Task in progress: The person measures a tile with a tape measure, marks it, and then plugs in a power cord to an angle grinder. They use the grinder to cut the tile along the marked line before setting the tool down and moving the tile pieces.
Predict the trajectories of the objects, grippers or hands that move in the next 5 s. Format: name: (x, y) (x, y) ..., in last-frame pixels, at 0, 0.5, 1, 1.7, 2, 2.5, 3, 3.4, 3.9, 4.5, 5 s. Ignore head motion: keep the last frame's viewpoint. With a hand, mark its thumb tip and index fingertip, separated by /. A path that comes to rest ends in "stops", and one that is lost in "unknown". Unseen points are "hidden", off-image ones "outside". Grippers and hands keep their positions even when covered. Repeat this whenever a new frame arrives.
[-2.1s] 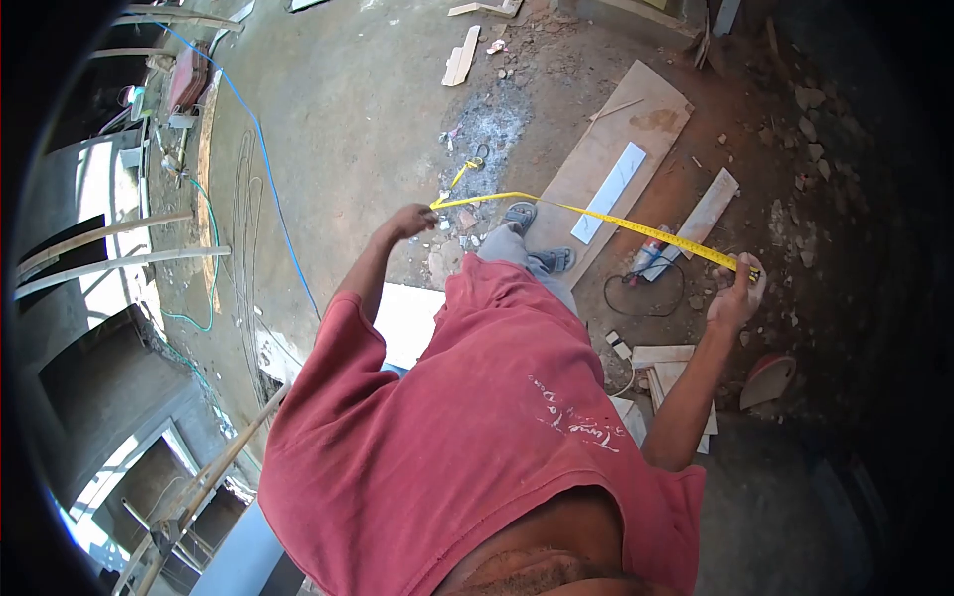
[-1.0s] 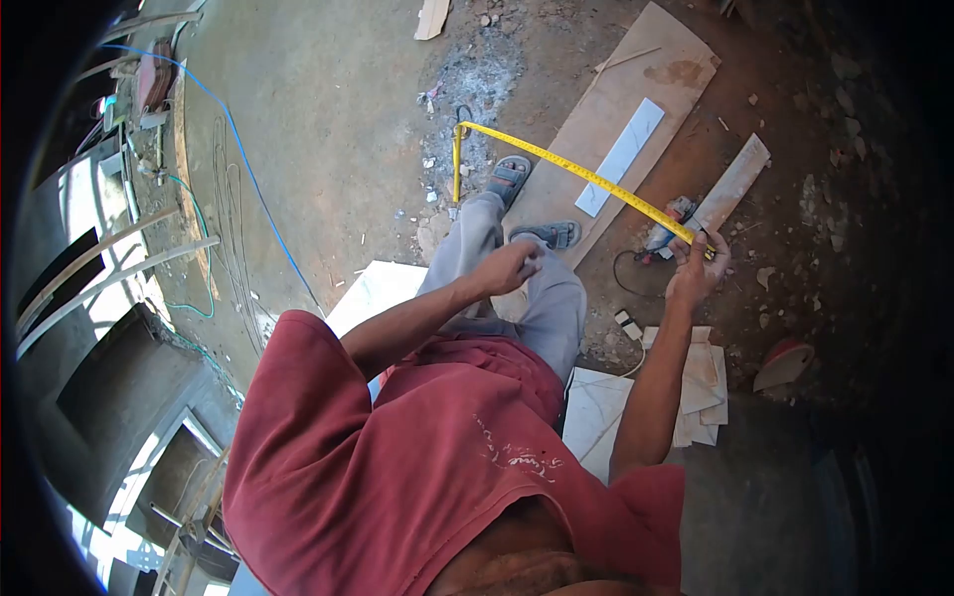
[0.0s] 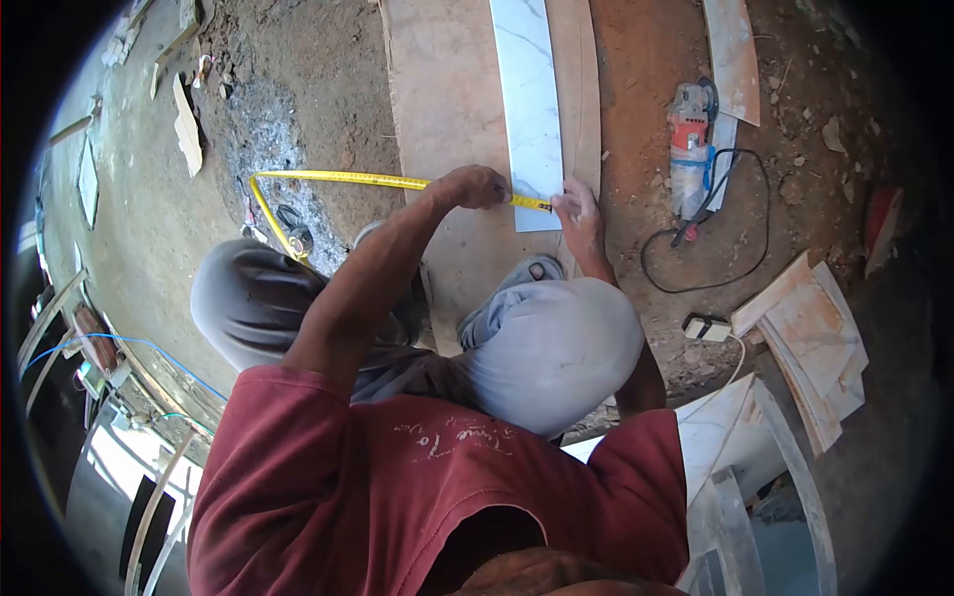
yellow tape measure: (343, 176) (335, 172) (355, 175) (350, 185) (353, 180) (357, 181) (358, 182) (358, 184) (356, 186) (358, 186) (369, 186)
left hand: (507, 192)/(500, 192) (483, 152)/(481, 157) (507, 163)/(497, 162) (509, 165)/(503, 163) stops
right hand: (552, 196)/(561, 182) (542, 203)/(552, 174) (554, 181)/(553, 160) (556, 173)/(556, 161) stops

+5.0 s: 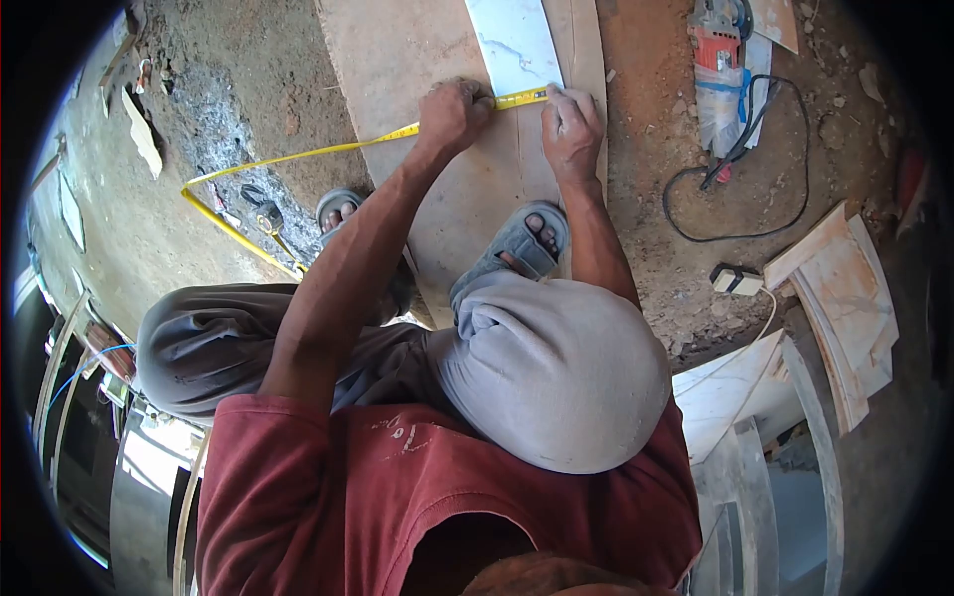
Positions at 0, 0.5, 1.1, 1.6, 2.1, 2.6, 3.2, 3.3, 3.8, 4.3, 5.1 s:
yellow tape measure: (307, 153) (305, 152) (316, 146) (304, 153) (300, 137) (294, 0) (229, 87) stops
clean white marble tile strip: (513, 33) (513, 33) (513, 33) (513, 33) (513, 33) (513, 33) outside outside outside outside outside
right hand: (554, 99)/(551, 84) (552, 103)/(550, 88) (552, 104)/(552, 90) (553, 103)/(553, 88) (565, 128)/(568, 115) (556, 174)/(554, 162) (622, 134)/(622, 123) (618, 133)/(621, 122) (554, 181)/(554, 167) (725, 327)/(738, 324) (853, 421)/(860, 427)

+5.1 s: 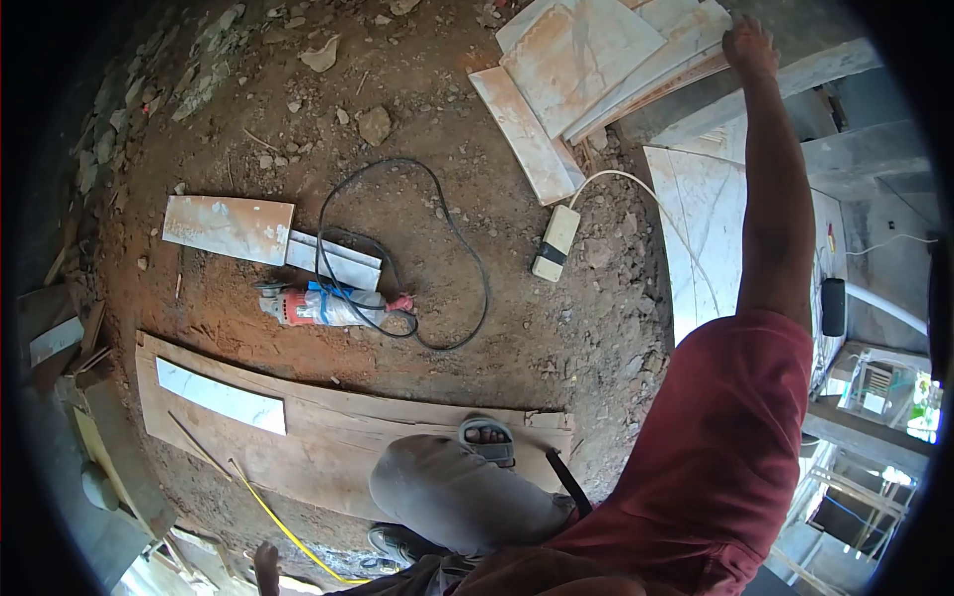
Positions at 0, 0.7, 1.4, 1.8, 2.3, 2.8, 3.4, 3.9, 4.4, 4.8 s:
dust-stained white tile strip: (656, 82) (658, 82) (675, 101) (733, 103) (180, 314) (229, 347) (247, 395) (239, 387) stops
left hand: (276, 547)/(271, 540) (266, 528)/(256, 518) (267, 509)/(249, 487) (266, 463)/(256, 430) (181, 478)/(181, 434) (186, 422)/(188, 415) (207, 419)/(209, 412) (209, 410)/(207, 410) (202, 405)/(200, 404) (206, 403)/(208, 402)
right hand: (730, 29)/(735, 12) (733, 38)/(747, 34) (764, 96)/(773, 92) unknown

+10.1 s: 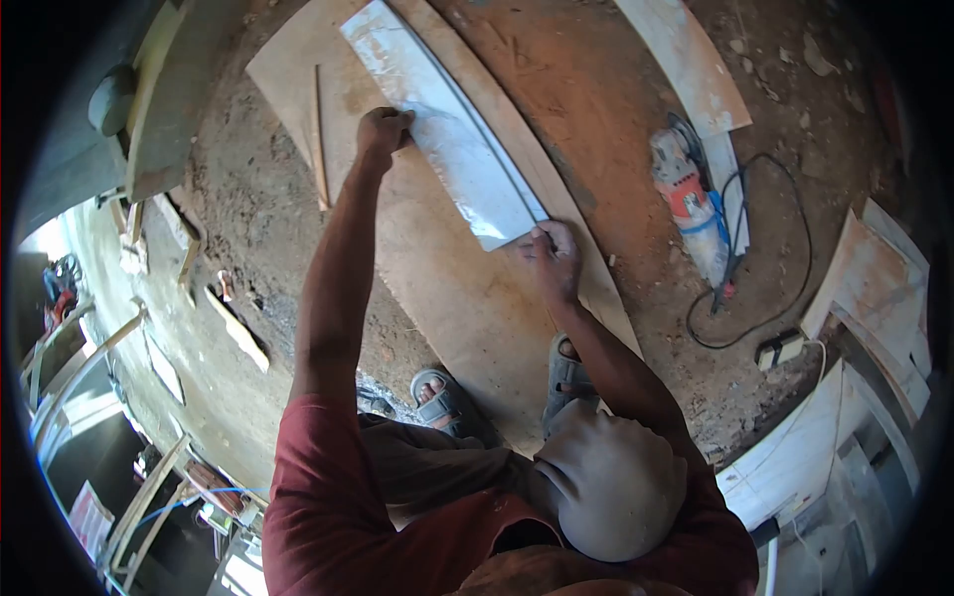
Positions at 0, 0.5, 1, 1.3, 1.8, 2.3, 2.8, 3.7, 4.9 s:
cream power strip with black tape: (780, 350) (780, 350) (780, 350) (780, 350) (785, 348) (788, 319) (787, 368) (728, 403) (728, 403)
black angle grinder power cord with plug: (802, 286) (802, 286) (802, 286) (802, 286) (802, 286) (802, 286) (802, 286) (808, 290) (730, 360)
left hand: (411, 107)/(410, 113) (400, 111)/(387, 110) (499, 235)/(495, 217) (497, 320)/(503, 301) (472, 369)/(478, 353) (486, 367)/(489, 352) (475, 352)/(478, 336) stops
right hand: (536, 228)/(534, 223) (687, 235)/(699, 220) (722, 256)/(741, 238) (777, 275)/(779, 267) (773, 338)/(786, 353) (778, 333)/(791, 331) (782, 365)/(785, 332) (758, 305)/(765, 299) (656, 418)/(660, 415)

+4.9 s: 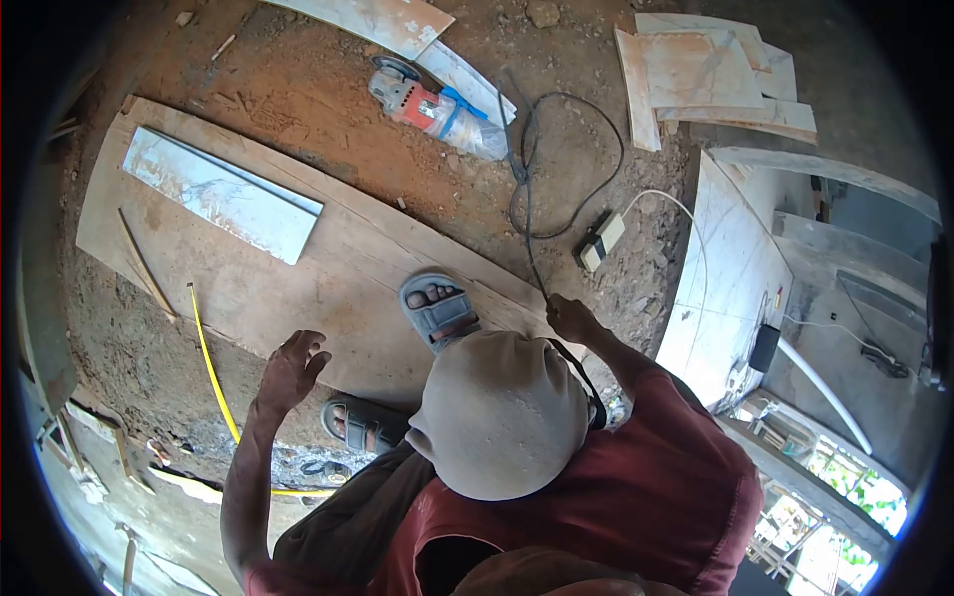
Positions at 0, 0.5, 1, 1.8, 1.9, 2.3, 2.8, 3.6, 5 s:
cream power strip with black tape: (601, 241) (603, 241) (595, 233) (588, 244) (582, 238) stops
black angle grinder power cord with plug: (574, 209) (593, 190) (591, 183) (594, 183) (594, 183) (592, 185) (593, 184) (593, 184) (585, 185)
right hand: (551, 308)/(556, 303) (582, 269)/(595, 262) (602, 242)/(590, 241) (581, 248)/(584, 246) (577, 243)/(580, 241) (614, 235)/(610, 235) (615, 225)/(616, 237) (608, 224)/(613, 233) (599, 210)/(613, 192)

